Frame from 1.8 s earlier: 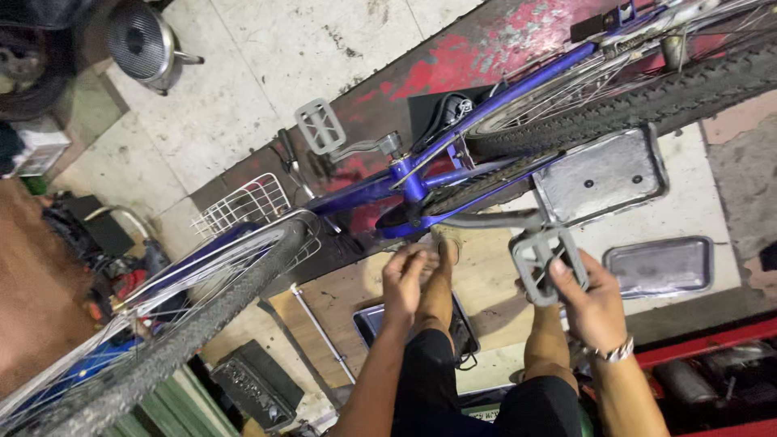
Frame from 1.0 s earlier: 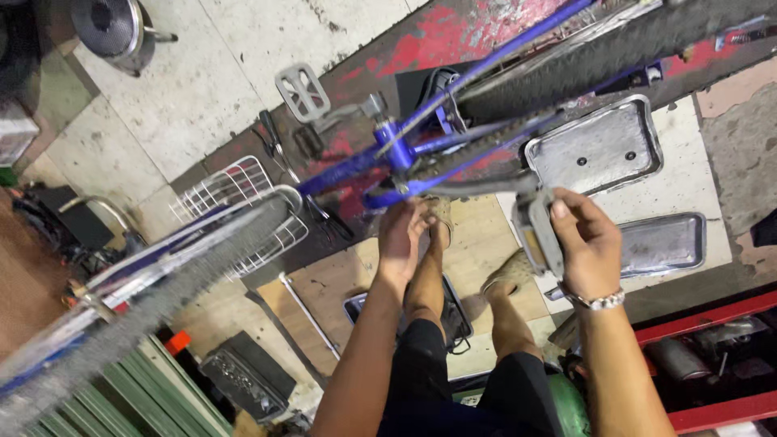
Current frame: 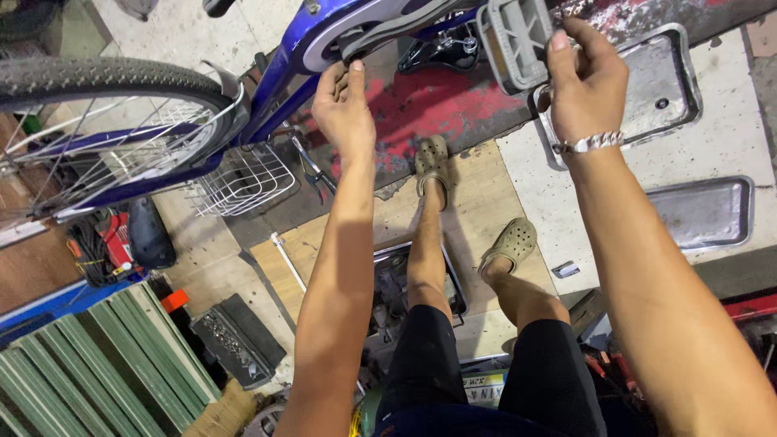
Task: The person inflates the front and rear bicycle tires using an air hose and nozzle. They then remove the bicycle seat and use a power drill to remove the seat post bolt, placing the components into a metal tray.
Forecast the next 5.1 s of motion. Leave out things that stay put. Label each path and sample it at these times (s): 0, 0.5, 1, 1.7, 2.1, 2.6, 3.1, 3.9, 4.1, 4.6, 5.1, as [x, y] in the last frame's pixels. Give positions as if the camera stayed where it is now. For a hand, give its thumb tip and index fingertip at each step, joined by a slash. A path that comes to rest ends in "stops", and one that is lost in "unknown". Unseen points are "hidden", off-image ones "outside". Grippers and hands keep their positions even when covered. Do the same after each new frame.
black heat gun with orange trigger: hidden hidden outside outside outside outside outside outside outside [615, 399] [570, 313]
left hand: [356, 65]/[352, 61] [478, 201]/[477, 193] [694, 181]/[684, 185] outside outside unknown
right hand: [559, 41]/[560, 36] [565, 256]/[554, 255] [699, 323]/[652, 317] outside outside outside outside outside outside [589, 399]/[603, 380] [663, 278]/[665, 277]

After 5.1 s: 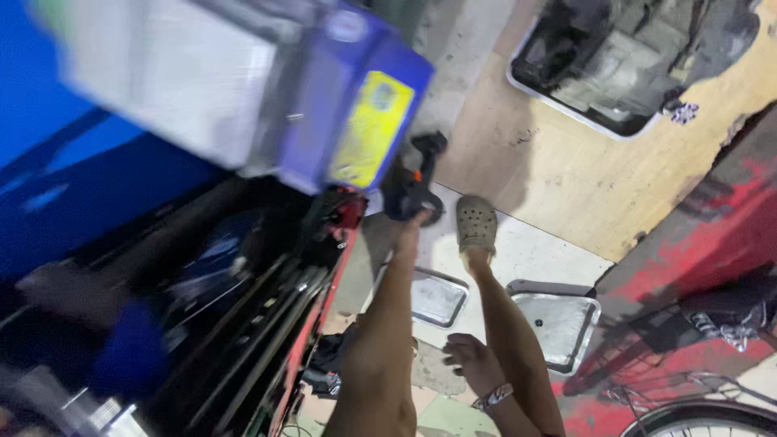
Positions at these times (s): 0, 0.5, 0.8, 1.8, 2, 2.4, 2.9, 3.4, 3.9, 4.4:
black heat gun with orange trigger: [414, 188] [417, 140] [415, 117] hidden hidden hidden hidden hidden hidden hidden
left hand: [428, 209]/[403, 194] [422, 170]/[387, 157] [407, 152]/[387, 147] outside outside outside outside outside outside outside
right hand: [457, 345]/[448, 337] [448, 349]/[442, 342] [454, 346]/[445, 339] outside outside outside outside outside outside outside

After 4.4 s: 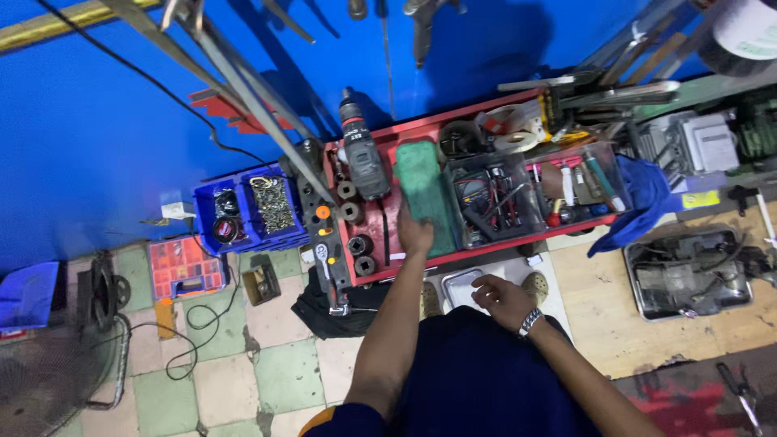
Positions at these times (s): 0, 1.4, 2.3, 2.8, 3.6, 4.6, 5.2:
green socket set case: [425, 197] [426, 194] [399, 201] stops
left hand: [426, 220]/[403, 198] [420, 212]/[406, 192] [424, 265]/[422, 263] [361, 381]/[379, 391] outside outside outside
right hand: [473, 297]/[473, 288] [444, 283]/[442, 244] [450, 274]/[449, 252] [399, 372]/[389, 357] outside outside outside

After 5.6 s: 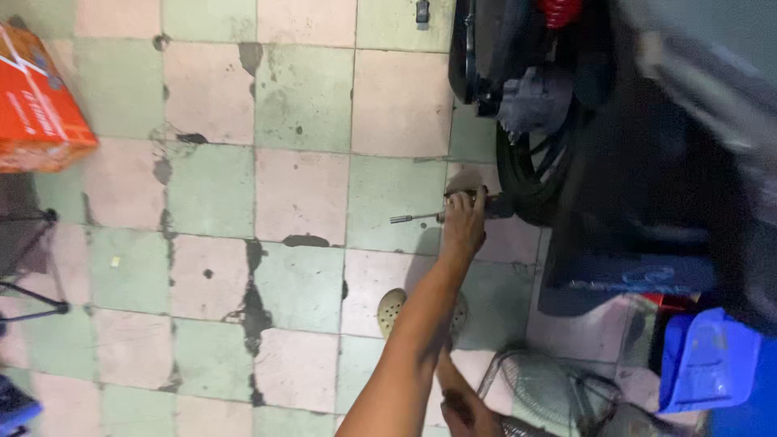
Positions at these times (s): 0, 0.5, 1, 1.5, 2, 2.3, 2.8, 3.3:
yellow and black impact driver: [471, 206] [415, 320] outside outside outside outside outside outside
left hand: [474, 218]/[476, 191] [412, 343]/[399, 303] outside outside outside outside outside outside
right hand: [446, 401]/[448, 379] [463, 410]/[462, 394] outside outside outside outside outside outside

